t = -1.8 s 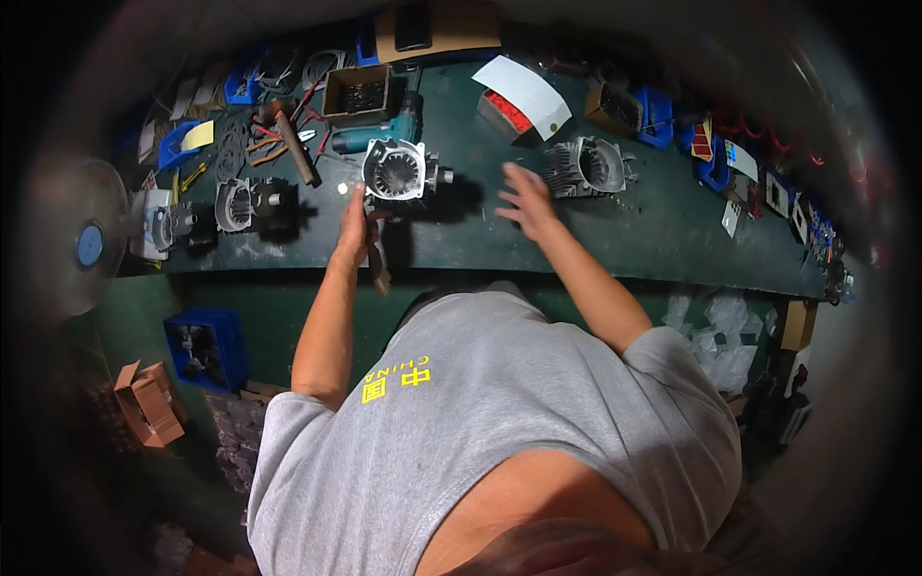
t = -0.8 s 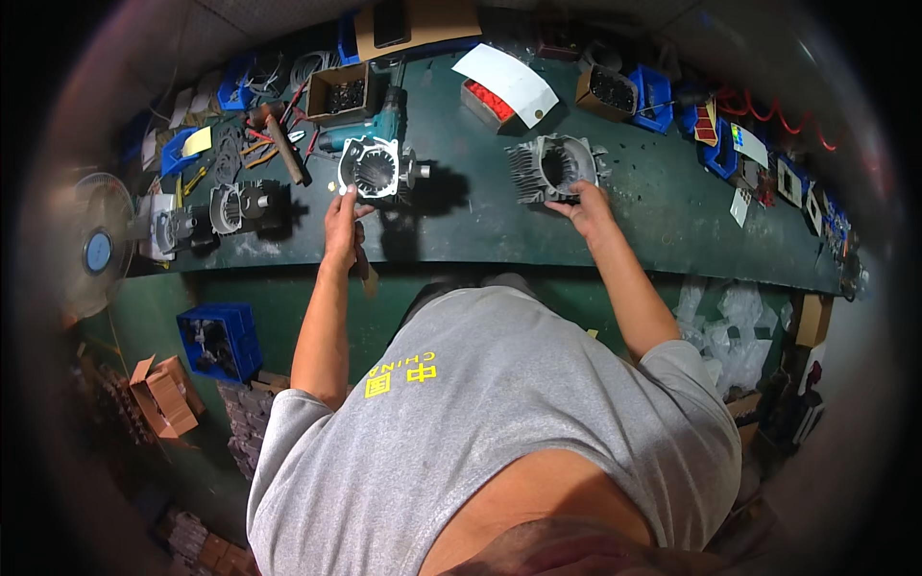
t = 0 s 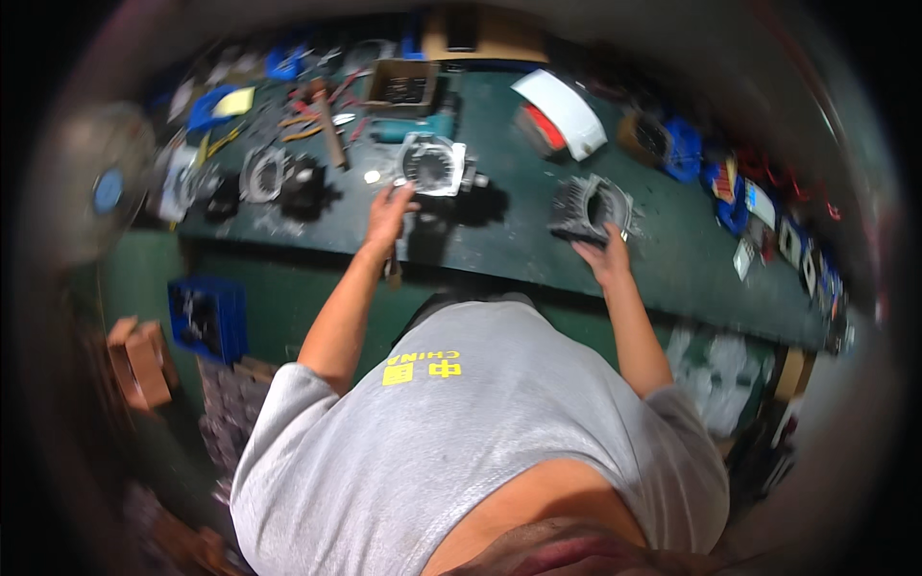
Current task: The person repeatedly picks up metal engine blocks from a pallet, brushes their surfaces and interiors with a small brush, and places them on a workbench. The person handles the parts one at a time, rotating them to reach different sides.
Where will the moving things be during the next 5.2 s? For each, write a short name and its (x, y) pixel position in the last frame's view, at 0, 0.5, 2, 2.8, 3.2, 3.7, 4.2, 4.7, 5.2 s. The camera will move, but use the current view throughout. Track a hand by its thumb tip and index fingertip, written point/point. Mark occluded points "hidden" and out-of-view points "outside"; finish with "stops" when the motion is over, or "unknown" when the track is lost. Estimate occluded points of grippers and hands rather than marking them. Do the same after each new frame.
small paintbrush with reddish handle: (393, 265) (395, 397) hidden hidden (395, 555) (386, 554) (378, 554) (369, 553) (292, 573)
finned metal engine block with wire: hidden hidden (287, 487) (287, 487) (287, 487) (287, 487) (288, 482) (286, 512) (288, 546)
left hand: (410, 185)/(400, 184) (376, 353)/(371, 356) (465, 473)/(473, 474) (394, 519)/(400, 521) (370, 552)/(374, 551) (394, 555)/(399, 555) (418, 546)/(422, 543) (371, 560)/(373, 557) (294, 574)/(293, 572)
right hand: (605, 221)/(598, 223) (570, 272)/(572, 276) (385, 359)/(386, 358) (296, 422)/(299, 420) (337, 470)/(339, 459) (305, 499)/(293, 476) (293, 485)/(278, 468) (278, 507)/(287, 503) (282, 543)/(287, 535)

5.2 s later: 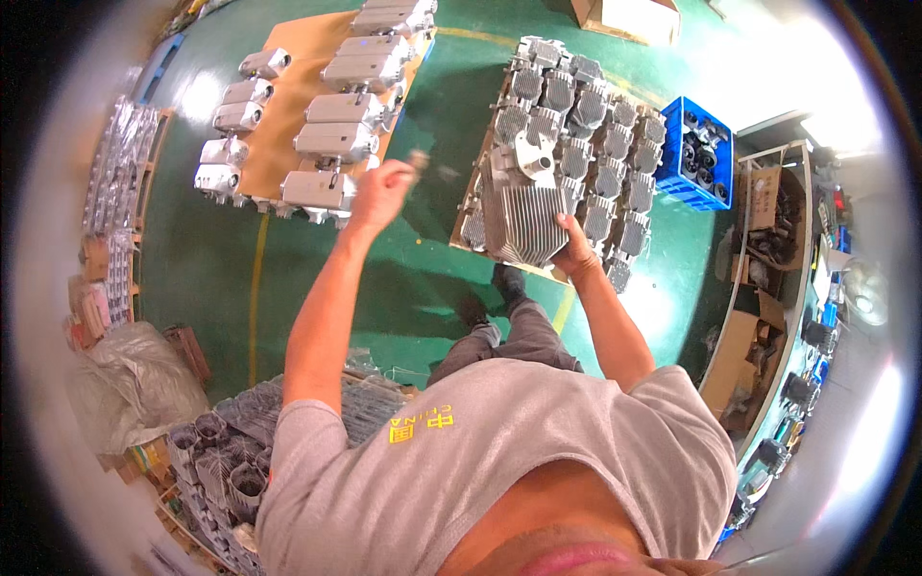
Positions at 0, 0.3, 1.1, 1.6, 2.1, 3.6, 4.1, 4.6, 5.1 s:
small paintbrush with reddish handle: (412, 166) (443, 183) (538, 139) (588, 239) (527, 203) (591, 192) (598, 257) (562, 168) (618, 290)
finned metal engine block with wire: (524, 210) (544, 233) (571, 247) (581, 262) (593, 267) (604, 272) (603, 266) (596, 267) (608, 270)
left hand: (410, 173)/(413, 168) (423, 189)/(422, 188) (550, 156)/(548, 156) (575, 212)/(577, 206) (527, 216)/(533, 209) (571, 194)/(573, 188) (570, 228)/(572, 224) (569, 182)/(568, 177) (589, 263)/(590, 262)
right hand: (562, 217)/(537, 211) (584, 239)/(554, 229) (578, 287)/(606, 225) (588, 295)/(606, 244) (595, 298)/(616, 252) (622, 290)/(627, 254) (627, 279)/(621, 258) (619, 275)/(606, 265) (640, 278)/(608, 266)

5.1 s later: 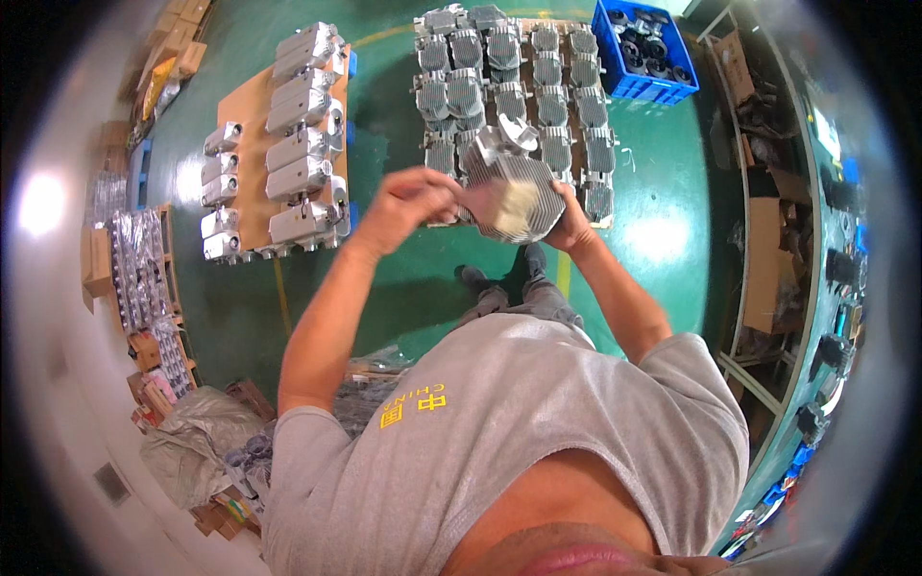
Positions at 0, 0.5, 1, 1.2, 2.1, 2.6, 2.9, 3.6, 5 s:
small paintbrush with reddish handle: (493, 202) (481, 194) (430, 162) (435, 153) (461, 105) (398, 140) (534, 172) (501, 142) (747, 237)
finned metal engine block with wire: (513, 187) (522, 184) (493, 130) (479, 133) (527, 181) (528, 170) (530, 141) (573, 145) (696, 276)
left hand: (439, 191)/(448, 188) (414, 170)/(423, 169) (417, 148)/(432, 128) (432, 151)/(432, 133) (422, 109)/(433, 109) (394, 136)/(400, 136) (490, 180)/(495, 170) (457, 166)/(464, 160) (734, 206)/(730, 209)
right hand: (554, 181)/(519, 184) (565, 180)/(525, 184) (564, 138)/(518, 137) (531, 137)/(500, 137) (569, 170)/(537, 169) (574, 166)/(543, 164) (572, 146)/(528, 145) (601, 150)/(557, 140) (717, 317)/(701, 280)

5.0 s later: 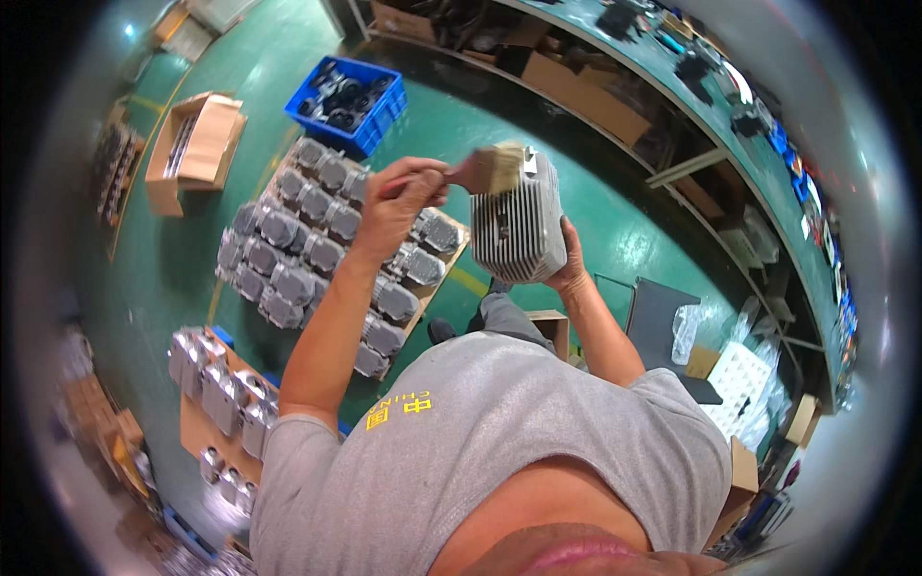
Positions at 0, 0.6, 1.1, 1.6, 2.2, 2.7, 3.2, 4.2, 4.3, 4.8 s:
small paintbrush with reddish handle: (475, 171) (557, 101) (636, 108) (704, 127) (763, 167) (787, 178) (787, 177) (777, 170) (775, 169) (771, 176)
finned metal engine block with wire: (517, 217) (643, 181) (697, 152) (739, 174) (789, 204) (811, 214) (809, 196) (792, 172) (788, 172) (784, 180)
left hand: (433, 179)/(442, 177) (559, 84)/(555, 95) (685, 106)/(675, 120) (736, 154)/(730, 154) (784, 187)/(786, 193) (809, 197)/(809, 203) (802, 184)/(802, 188) (786, 164)/(784, 165) (786, 165)/(784, 165) (788, 174)/(775, 158)
right hand: (566, 217)/(526, 212) (663, 200)/(645, 188) (690, 164)/(712, 168) (720, 185)/(752, 196) (777, 219)/(804, 219) (803, 227)/(821, 229) (805, 211)/(820, 203) (792, 192)/(801, 174) (788, 189)/(791, 176) (780, 195)/(779, 193)

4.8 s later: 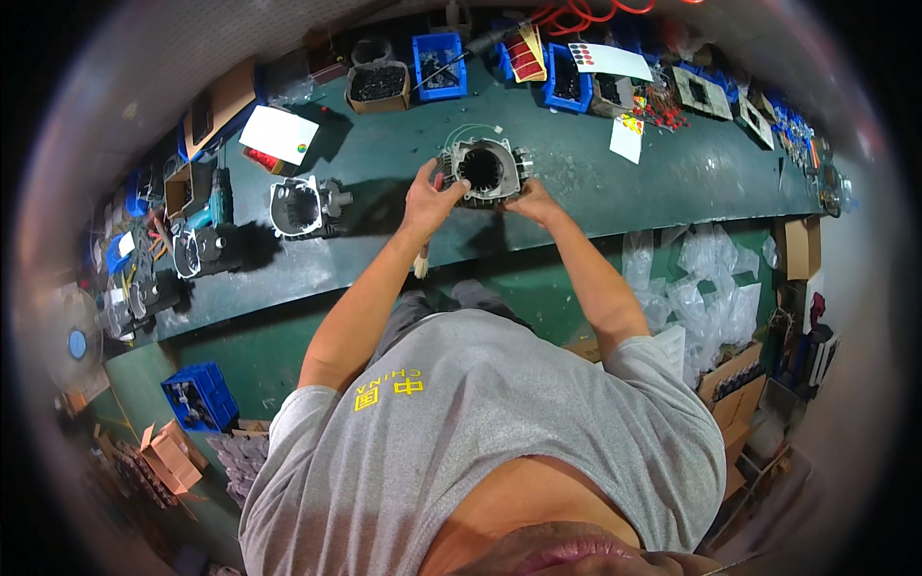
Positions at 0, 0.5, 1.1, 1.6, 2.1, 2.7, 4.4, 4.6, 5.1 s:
small paintbrush with reddish handle: (422, 253) (416, 256) (416, 129) (582, 152) (525, 145) (530, 137) (484, 140) (497, 141) (492, 157)
finned metal engine block with wire: (486, 171) (482, 167) (482, 168) (469, 165) (465, 165) (467, 165) stops
left hand: (466, 183)/(434, 161) (458, 187)/(446, 174) (380, 108)/(397, 116) (587, 136)/(579, 135) (533, 119)/(529, 114) (539, 109)/(531, 110) (487, 147)/(487, 144) (489, 164)/(495, 155) (479, 139)/(479, 148)
right hand: (498, 205)/(506, 182) (491, 205)/(501, 177) (501, 173)/(501, 172) (486, 172)/(485, 168) (486, 173)/(485, 165) (485, 175)/(483, 168) (501, 170)/(494, 174) (497, 168)/(491, 171) (498, 163)/(491, 162)

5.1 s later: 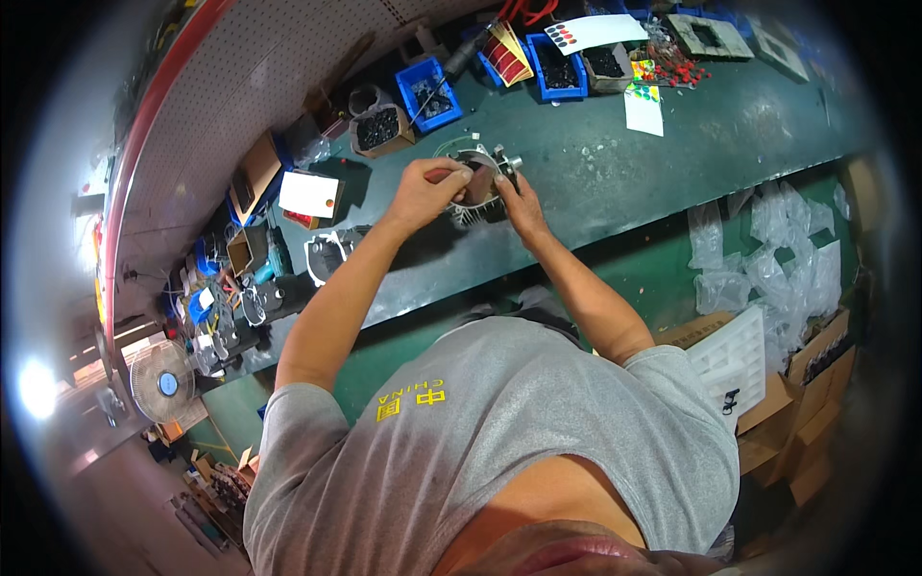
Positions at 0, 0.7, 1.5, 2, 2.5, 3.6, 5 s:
small paintbrush with reddish handle: (477, 180) (453, 194) (432, 253) (445, 234) (480, 219) (426, 264) (348, 307)
finned metal engine block with wire: (480, 184) (477, 182) (532, 158) (507, 161) (592, 178) (508, 170) hidden
left hand: (458, 167)/(462, 174) (433, 175)/(436, 180) (417, 248)/(420, 251) (429, 230)/(433, 232) (457, 213)/(461, 214) (421, 274)/(421, 266) (470, 436)/(471, 435)
right hand: (500, 178)/(499, 176) (508, 172)/(502, 170) (558, 153)/(562, 155) (536, 156)/(544, 155) (641, 183)/(606, 176) (527, 167)/(545, 164) (410, 319)/(416, 318)

